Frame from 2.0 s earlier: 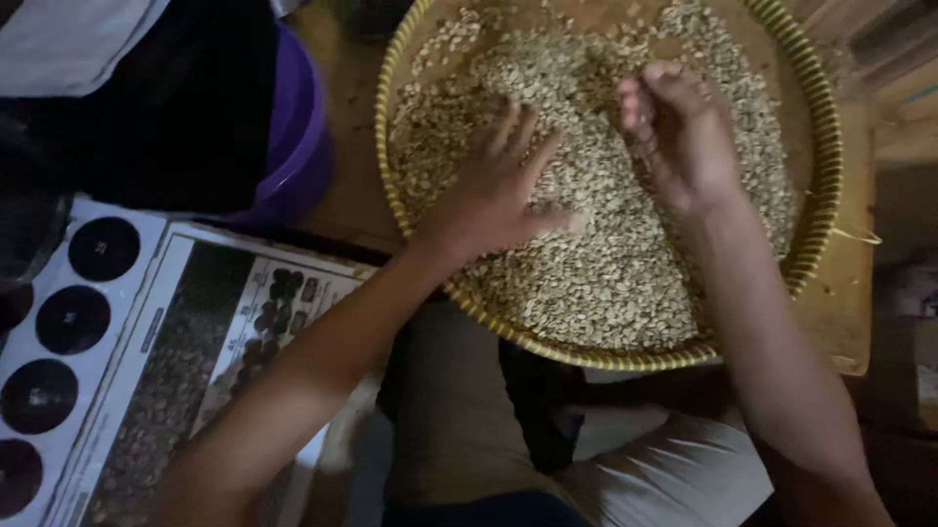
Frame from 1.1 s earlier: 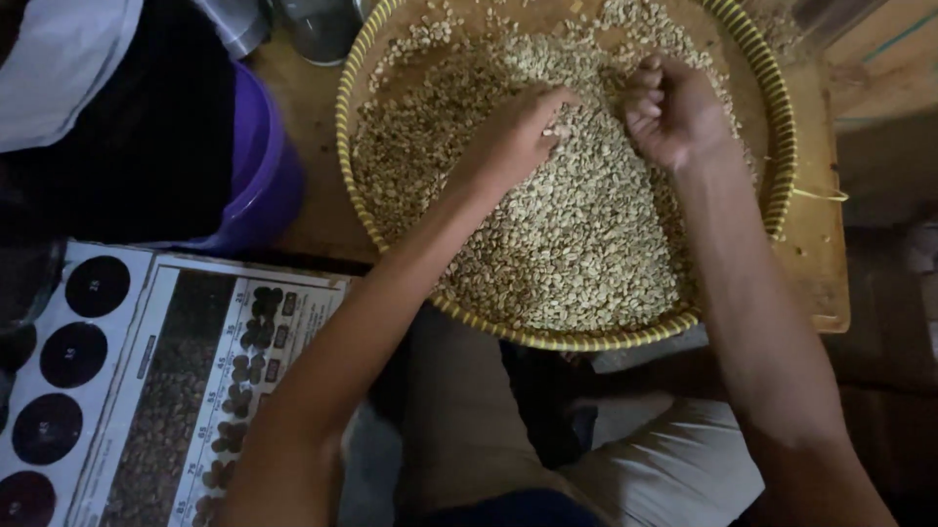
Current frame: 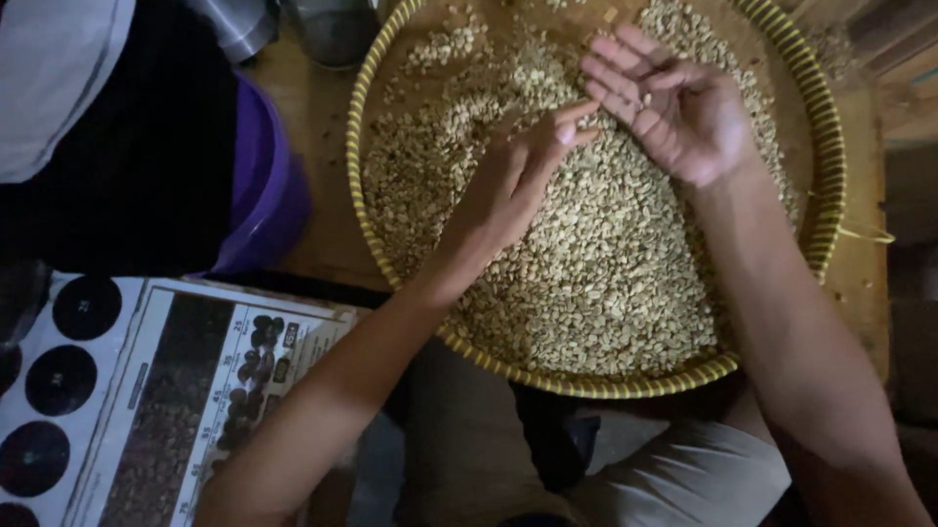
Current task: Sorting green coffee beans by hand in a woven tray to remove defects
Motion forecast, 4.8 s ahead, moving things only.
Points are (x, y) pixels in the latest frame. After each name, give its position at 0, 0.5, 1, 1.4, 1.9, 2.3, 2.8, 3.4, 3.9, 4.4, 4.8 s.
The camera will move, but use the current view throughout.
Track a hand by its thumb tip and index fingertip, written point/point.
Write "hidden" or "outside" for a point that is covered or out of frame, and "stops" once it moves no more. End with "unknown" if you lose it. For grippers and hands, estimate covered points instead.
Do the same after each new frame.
left hand: (558, 136)/(590, 107) (580, 190)/(577, 159) (575, 148)/(565, 133) (583, 168)/(575, 136) (574, 156)/(567, 136) (563, 129)/(545, 132) (540, 115)/(533, 132) (554, 136)/(554, 138) (593, 210)/(594, 189) (531, 114)/(538, 116) (588, 149)/(613, 134)
right hand: (648, 77)/(615, 33) (668, 64)/(625, 42) (679, 31)/(570, 66) (688, 40)/(535, 64) (668, 55)/(535, 79) (562, 144)/(556, 123) (561, 165)/(549, 120) (566, 135)/(565, 126) (646, 89)/(655, 112) (608, 103)/(626, 125) (603, 111)/(626, 101)

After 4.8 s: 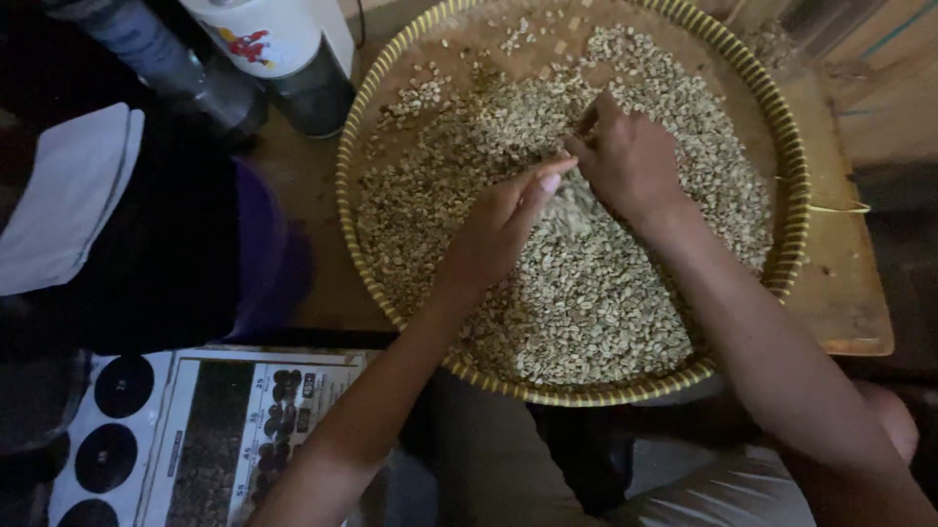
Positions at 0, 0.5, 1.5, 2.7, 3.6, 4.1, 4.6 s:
left hand: (549, 179)/(574, 160) (452, 138)/(470, 142) (518, 195)/(518, 148) (523, 189)/(521, 163) (512, 181)/(510, 175) (588, 266)/(537, 198) (601, 182)/(568, 117)
right hand: (567, 138)/(585, 126) (494, 237)/(496, 190) (558, 184)/(564, 171) (550, 200)/(568, 184) (538, 219)/(537, 209) (566, 156)/(567, 157) (611, 105)/(621, 77)

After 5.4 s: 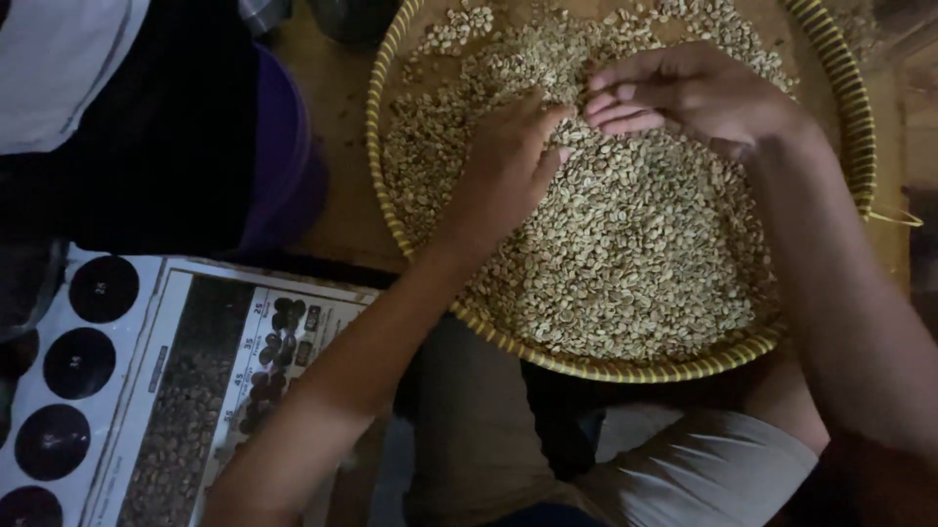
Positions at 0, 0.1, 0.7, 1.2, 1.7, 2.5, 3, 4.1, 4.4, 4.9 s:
left hand: (558, 149)/(566, 111) (560, 156)/(570, 118) (561, 157)/(575, 128) (560, 159)/(575, 132) (564, 160)/(575, 134) (573, 168)/(573, 155) (534, 120)/(544, 109) (572, 185)/(572, 185) (579, 172)/(570, 176) (597, 165)/(584, 150)
right hand: (633, 96)/(590, 85) (634, 82)/(599, 82) (640, 187)/(618, 173) (630, 188)/(616, 184) (636, 196)/(613, 187) (655, 102)/(661, 141) (648, 79)/(635, 97) (680, 79)/(649, 78) (651, 99)/(634, 105) (607, 161)/(601, 169)

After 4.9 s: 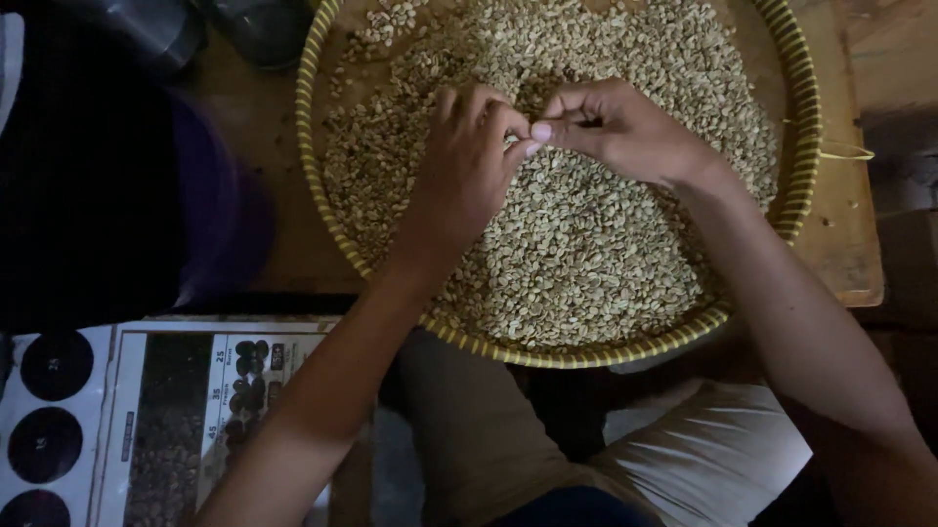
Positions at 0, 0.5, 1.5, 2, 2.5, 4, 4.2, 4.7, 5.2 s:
pile of green coffee beans: (545, 173) (552, 167) (567, 162) (555, 153) (558, 156) stops
left hand: (535, 144)/(517, 131) (657, 293)/(674, 196) (567, 128)/(580, 81) (607, 192)/(594, 198) (605, 193)/(594, 197) (649, 277)/(670, 217) (568, 182)/(610, 160) (567, 151)/(571, 129) (557, 156)/(580, 143)
right hand: (544, 138)/(540, 147) (705, 5)/(724, 46) (682, 19)/(666, 23) (647, 9)/(649, 9) outside/(665, 10) (654, 37)/(671, 73) (647, 34)/(663, 85) (594, 102)/(611, 121) (644, 206)/(630, 192)

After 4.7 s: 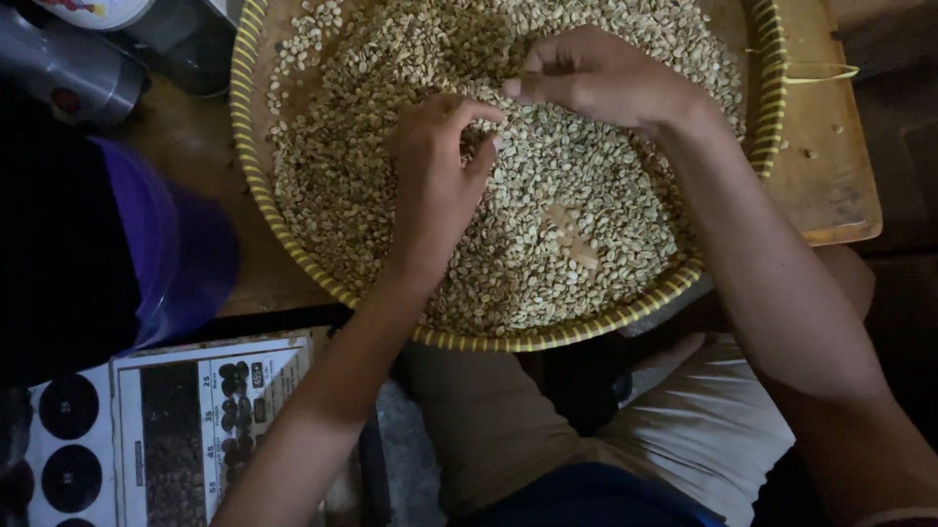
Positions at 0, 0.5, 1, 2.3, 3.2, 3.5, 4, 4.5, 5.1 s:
left hand: (499, 144)/(496, 122) (493, 150)/(510, 134) (477, 134)/(491, 119) (459, 117)/(457, 93) (526, 174)/(537, 159) (528, 177)/(538, 162) (561, 194)/(562, 167) (692, 122)/(693, 52) (493, 87)/(522, 42)
right hand: (513, 90)/(536, 106) (587, 187)/(572, 175) (606, 167)/(589, 155) (575, 201)/(566, 198) (609, 181)/(609, 171) (606, 195)/(598, 174) (697, 132)/(696, 145) (845, 86)/(813, 158) (808, 86)/(771, 86)

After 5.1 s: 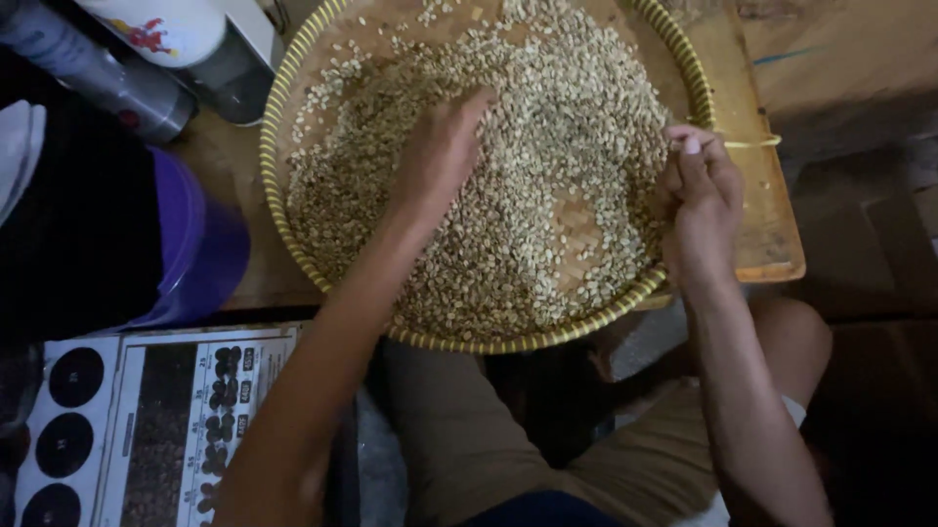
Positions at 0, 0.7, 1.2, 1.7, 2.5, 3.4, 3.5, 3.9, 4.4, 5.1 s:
pile of green coffee beans: (481, 176) (463, 181) (458, 186) (467, 183) stops
left hand: (469, 129)/(491, 96) (442, 101)/(471, 110) (432, 100)/(460, 121) (464, 126)/(469, 139) (478, 139)/(478, 146) (515, 209)/(501, 162) (515, 198)/(504, 168) (507, 175)/(492, 138) (455, 116)/(456, 125) (551, 168)/(546, 105)
right hand: (693, 137)/(669, 136) (589, 70)/(599, 94) (489, 97)/(487, 91) (497, 130)/(492, 95) (508, 197)/(502, 180) (534, 120)/(533, 145) (538, 110)/(549, 140) (520, 171)/(530, 166) (512, 145)/(528, 137) (542, 80)/(556, 90)

